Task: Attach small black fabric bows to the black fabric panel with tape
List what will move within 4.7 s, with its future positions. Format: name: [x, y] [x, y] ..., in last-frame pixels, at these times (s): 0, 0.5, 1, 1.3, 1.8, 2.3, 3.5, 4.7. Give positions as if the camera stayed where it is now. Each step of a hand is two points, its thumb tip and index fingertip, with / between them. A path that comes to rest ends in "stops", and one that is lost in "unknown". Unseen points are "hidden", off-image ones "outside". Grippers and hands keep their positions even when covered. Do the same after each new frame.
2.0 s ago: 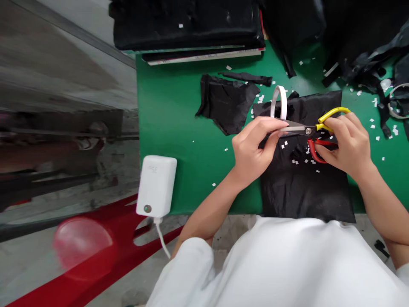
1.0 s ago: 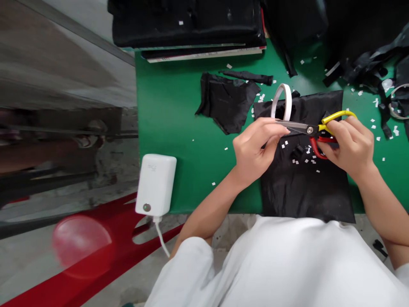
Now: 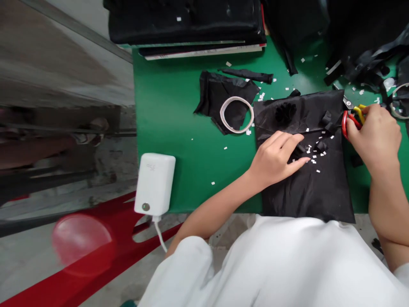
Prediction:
small black fabric bow: [298, 151] [303, 142] [307, 143] [307, 146] [305, 144] [305, 145] [301, 143] [302, 150]
left hand: [309, 159]/[304, 140] [302, 147]/[298, 141] [309, 158]/[303, 145] [303, 154]/[307, 155] [303, 148]/[304, 147] [300, 149]/[306, 146] [299, 147]/[295, 146] [303, 154]/[298, 155]
right hand: [344, 122]/[360, 119] [325, 131]/[325, 136] [312, 140]/[312, 143] [309, 143]/[309, 146] [308, 144]/[306, 147] [308, 147]/[308, 145] [307, 148]/[303, 156] [303, 152]/[322, 147]

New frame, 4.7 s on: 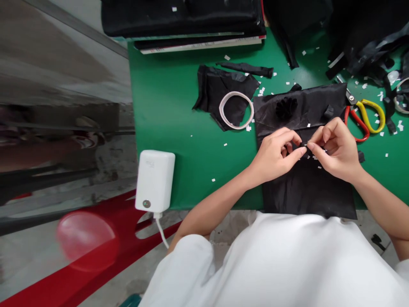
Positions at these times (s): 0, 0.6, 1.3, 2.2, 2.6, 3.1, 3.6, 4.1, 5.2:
small black fabric bow: [304, 145] [303, 146] [306, 145] [305, 144] [305, 144] [306, 146] [307, 145] [305, 141] [303, 125]
left hand: [305, 149]/[300, 151] [300, 148]/[296, 157] [305, 149]/[302, 155] [306, 146]/[299, 157] [308, 147]/[299, 159] [310, 148]/[301, 160] [307, 145]/[304, 156] [303, 140]/[303, 146] [300, 133]/[304, 134]
right hand: [305, 148]/[324, 143] [304, 149]/[317, 157] [309, 148]/[324, 157] [307, 146]/[306, 151] [308, 146]/[307, 154] [311, 147]/[308, 154] [318, 139]/[316, 149] [321, 125]/[317, 129] [320, 97]/[317, 106]

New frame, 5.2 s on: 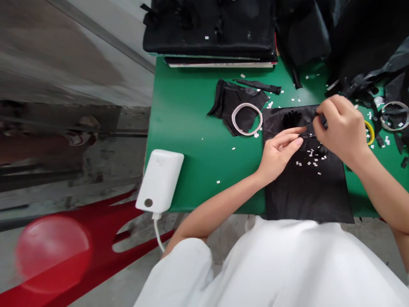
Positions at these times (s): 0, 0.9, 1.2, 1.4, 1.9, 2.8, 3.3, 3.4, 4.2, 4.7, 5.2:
small black fabric bow: [307, 133] [307, 142] [307, 144] [307, 147] [307, 139] [307, 143] [306, 143] [306, 143] [309, 150] [314, 151] [306, 155]
left hand: [304, 139]/[307, 141] [304, 144]/[307, 145] [304, 146]/[307, 148] [304, 148]/[308, 151] [301, 139]/[303, 142] [305, 145]/[310, 146] [306, 146]/[310, 149] [306, 146]/[309, 149] [309, 153]/[308, 158] [308, 152]/[311, 158] [301, 141]/[306, 146]
right hand: [320, 112]/[318, 119] [314, 145]/[311, 137] [310, 148]/[309, 145] [313, 147]/[308, 148] [314, 144]/[313, 146] [306, 146]/[311, 149] [308, 145]/[311, 150] [308, 144]/[311, 150] [307, 152]/[311, 154] [315, 141]/[329, 156] [319, 138]/[331, 154]

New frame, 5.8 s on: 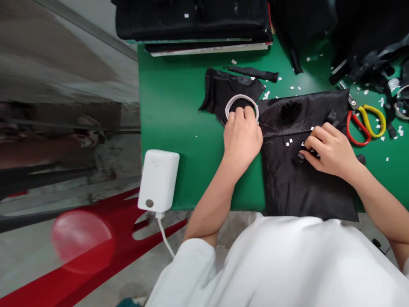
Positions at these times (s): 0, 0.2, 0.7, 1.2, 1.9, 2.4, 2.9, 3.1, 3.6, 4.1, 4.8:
white tape roll: [242, 110] [240, 107] [258, 74] [253, 86] [281, 101] [289, 108] [290, 108] [290, 106] [239, 98] [244, 114] [244, 114]
scissors with red and yellow handles: [357, 111] [357, 111] [357, 111] [378, 99] [330, 135] [326, 135] [328, 134] [328, 134] [362, 105] [356, 114] [358, 111]
small black fabric bow: [298, 157] [298, 157] [298, 157] [298, 157] [298, 157] [298, 157] [298, 157] [298, 157] [298, 157] [298, 157] [307, 147]
left hand: [253, 126]/[255, 120] [250, 121]/[252, 119] [255, 107]/[251, 97] [271, 116]/[268, 101] [291, 130]/[290, 123] [297, 135]/[298, 131] [295, 136]/[298, 132] [294, 135]/[299, 133] [253, 111]/[257, 99] [283, 130]/[285, 124] [299, 153]/[304, 145]
right hand: [301, 150]/[307, 151] [319, 132]/[324, 133] [361, 127]/[371, 114] [367, 122]/[373, 115] [312, 144]/[331, 133] [316, 138]/[332, 134] [318, 135]/[336, 137] [319, 135]/[336, 137] [352, 118]/[367, 111] [351, 124]/[364, 115] [312, 147]/[313, 143]

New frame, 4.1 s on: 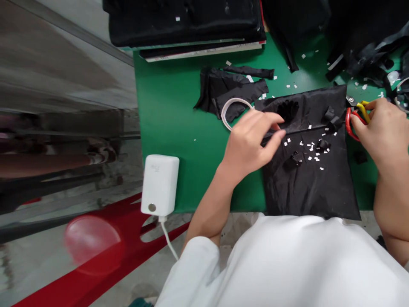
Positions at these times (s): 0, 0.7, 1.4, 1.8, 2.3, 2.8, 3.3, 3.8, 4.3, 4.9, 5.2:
small black fabric bow: [295, 159] [304, 146] [305, 141] [305, 144] [304, 143] [301, 145] [301, 148] [303, 148] [305, 148] [308, 149] [308, 149]
left hand: [279, 130]/[281, 123] [297, 152]/[302, 144] [299, 139]/[299, 139] [302, 146]/[306, 145] [302, 145]/[295, 140] [302, 145]/[293, 143] [309, 153]/[293, 143] [311, 152]/[301, 145] [308, 151]/[300, 155] [311, 151]/[301, 156] [315, 150]/[304, 156]
right hand: [350, 120]/[364, 110] [309, 146]/[311, 141] [309, 144]/[312, 149] [308, 146]/[311, 151] [306, 146]/[308, 153] [304, 148]/[302, 155] [303, 152]/[303, 158] [304, 153]/[301, 156] [304, 152]/[308, 156] [309, 147]/[311, 157] [312, 142]/[314, 152]

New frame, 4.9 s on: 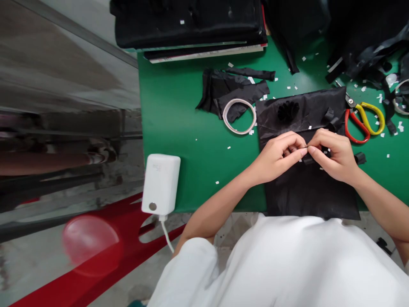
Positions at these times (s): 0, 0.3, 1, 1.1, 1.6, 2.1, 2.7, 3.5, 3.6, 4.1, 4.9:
left hand: [311, 151]/[301, 156] [315, 150]/[304, 156] [309, 150]/[299, 160] [308, 150]/[298, 161] [314, 154]/[298, 163] [311, 154]/[301, 162] [307, 149]/[300, 160] [308, 151]/[304, 151] [307, 149]/[304, 150] [304, 148]/[303, 152] [302, 148]/[303, 154]

